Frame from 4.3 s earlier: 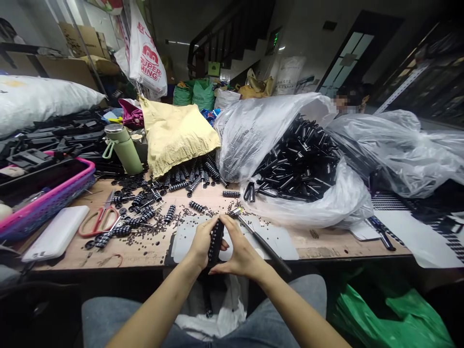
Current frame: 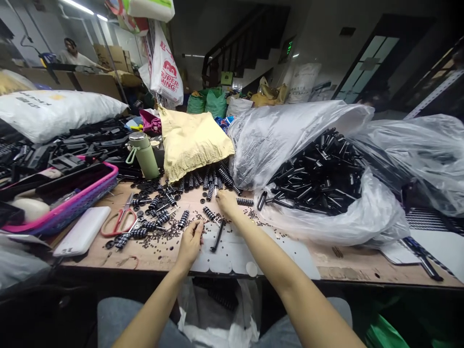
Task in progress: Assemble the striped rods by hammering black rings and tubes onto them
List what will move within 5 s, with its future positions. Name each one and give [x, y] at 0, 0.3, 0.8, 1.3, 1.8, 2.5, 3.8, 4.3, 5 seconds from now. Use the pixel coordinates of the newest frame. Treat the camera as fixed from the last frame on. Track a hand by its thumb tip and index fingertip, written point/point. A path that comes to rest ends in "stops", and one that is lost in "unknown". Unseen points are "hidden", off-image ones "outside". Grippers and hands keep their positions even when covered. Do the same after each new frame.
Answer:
black-handled hammer: [275, 255] [275, 255] [275, 255] [275, 255] [275, 255] [275, 255] [265, 256] [240, 253] [261, 242]
striped rod: [196, 228] [201, 232] [204, 235] [205, 231] [211, 245] [217, 247] [226, 239] hidden hidden
black tube: [218, 237] [218, 237] [218, 237] [216, 237] [217, 246] [219, 251] [236, 240] hidden hidden
small black ring: hidden [211, 218] [209, 229] hidden hidden hidden hidden hidden hidden
left hand: [204, 224]/[207, 223] [208, 228]/[210, 220] [211, 232]/[213, 222] [213, 232]/[211, 227] [212, 226]/[216, 221] [219, 226]/[218, 226] [225, 247]/[234, 237] [237, 252]/[239, 240] [203, 177]/[196, 174]
right hand: [218, 198]/[217, 198] [212, 219]/[210, 215] [216, 234]/[204, 228] [211, 256]/[216, 215] [211, 276]/[220, 219] [213, 275]/[218, 224] [271, 268]/[273, 279] [245, 264]/[246, 275] [266, 246]/[272, 251]

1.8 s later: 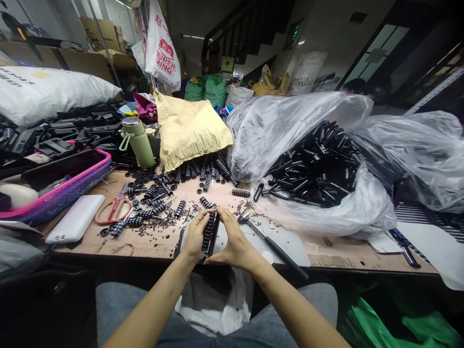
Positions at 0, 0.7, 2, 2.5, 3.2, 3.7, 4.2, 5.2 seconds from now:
black-handled hammer: [270, 242] [270, 242] [262, 245] [236, 242] [258, 225] [274, 248] stops
striped rod: [207, 233] [213, 236] [221, 228] hidden hidden [229, 310] stops
black tube: [214, 234] [216, 239] [233, 229] hidden hidden hidden hidden hidden
black tube: [258, 192] [258, 192] [258, 192] [258, 192] [258, 192] [262, 196] [265, 199] [238, 233]
bunch of striped rods: hidden hidden hidden [196, 173] [202, 170] [225, 198] [209, 198] [209, 198]
left hand: [209, 215]/[213, 210] [215, 215]/[215, 215] [221, 235]/[230, 226] [232, 240]/[235, 230] [201, 167]/[194, 163] [225, 199]/[223, 188] [237, 202]/[237, 199] [234, 224]/[229, 212]
right hand: [207, 263]/[217, 208] [209, 262]/[215, 213] [265, 255]/[266, 266] [240, 252]/[240, 262] [261, 236]/[266, 240] [256, 198]/[253, 199] [258, 210]/[257, 209] [229, 247]/[237, 213]

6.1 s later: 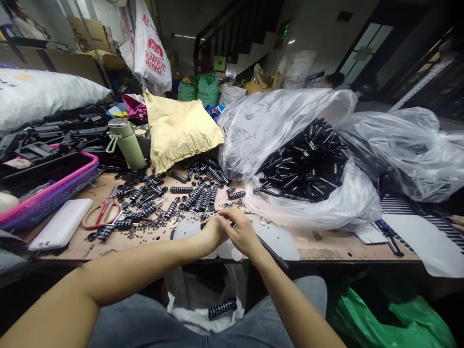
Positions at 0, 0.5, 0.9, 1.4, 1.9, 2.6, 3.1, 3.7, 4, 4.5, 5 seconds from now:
black-handled hammer: [266, 247] [266, 247] [266, 247] [266, 247] [266, 247] [266, 247] [266, 247] [266, 247] [266, 247] [254, 232] [261, 241]
striped rod: hidden hidden [212, 216] [207, 222] [210, 228] [209, 226] [210, 241] [213, 242] [213, 242] [219, 234] [221, 231]
black tube: hidden hidden [225, 233] [225, 233] [222, 232] [218, 229] [215, 241] [218, 241] [218, 241] [227, 233] [228, 229]
right hand: [221, 219]/[217, 216] [208, 216]/[207, 219] [219, 206]/[218, 209] [218, 211]/[217, 207] [217, 226]/[211, 220] [215, 254]/[221, 223] [211, 263]/[218, 216] [213, 262]/[221, 217] [213, 260]/[223, 219] [254, 237]/[259, 236] [264, 258]/[261, 263]

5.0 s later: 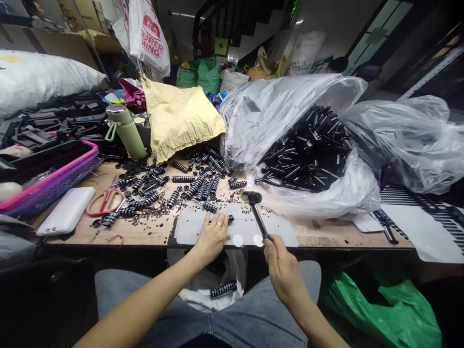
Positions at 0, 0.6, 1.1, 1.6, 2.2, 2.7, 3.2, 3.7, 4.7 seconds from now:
black-handled hammer: [263, 229] [260, 225] [248, 212] [265, 228] stops
striped rod: [223, 220] [229, 241] [216, 292] stops
black tube: [230, 218] [233, 240] hidden hidden hidden hidden hidden hidden hidden
striped rod: [210, 207] [210, 207] [206, 213] [191, 212] [200, 219] [196, 216] [177, 211] [181, 211] [208, 218]
small black ring: hidden hidden hidden [213, 196] [219, 207] [205, 206] hidden hidden hidden
left hand: [227, 233]/[229, 217] [228, 234]/[229, 225] [209, 213]/[205, 207] [199, 208]/[200, 207] [208, 219]/[209, 216] [201, 218]/[201, 204] [186, 205]/[188, 207] [190, 205]/[194, 204] [214, 218]/[218, 209]
right hand: [266, 245]/[262, 250] [263, 233]/[264, 241] [242, 211]/[242, 209] [213, 198]/[212, 197] [222, 205]/[221, 208] [209, 207]/[207, 200] [213, 175]/[217, 175] [221, 182]/[220, 181] [222, 206]/[217, 210]

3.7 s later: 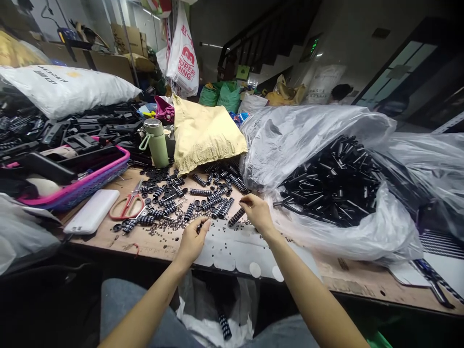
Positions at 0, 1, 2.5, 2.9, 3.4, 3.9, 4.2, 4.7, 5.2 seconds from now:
striped rod: [200, 227] [227, 239] [222, 224] [212, 233] [209, 224] [213, 222] [210, 225] [232, 221] [235, 242]
black tube: hidden hidden hidden hidden hidden hidden [277, 203] [245, 224] [250, 244]
small black ring: hidden [236, 231] [226, 235] hidden hidden hidden hidden hidden hidden
striped rod: [236, 217] [246, 216] hidden hidden hidden hidden hidden hidden hidden
left hand: [210, 223]/[213, 221] [234, 240]/[237, 230] [226, 226]/[225, 215] [216, 220]/[216, 212] [216, 223]/[215, 214] [218, 222]/[219, 214] [217, 222]/[218, 218] [244, 223]/[239, 226] [240, 225]/[244, 224]
right hand: [240, 201]/[238, 199] [241, 227]/[235, 231] [228, 238]/[227, 229] [228, 193]/[230, 195] [218, 218]/[217, 214] [230, 218]/[224, 211] [279, 200]/[275, 199] [253, 237]/[245, 228] [242, 264]/[255, 222]

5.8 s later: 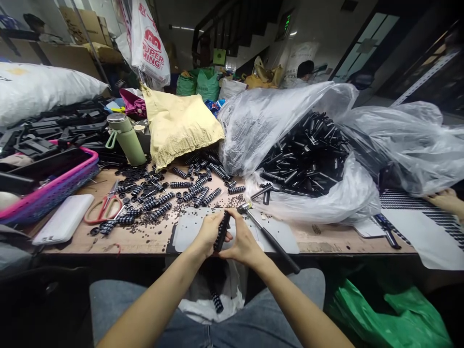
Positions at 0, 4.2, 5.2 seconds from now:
right hand: [220, 251]/[227, 210] [253, 278]/[247, 270] unknown

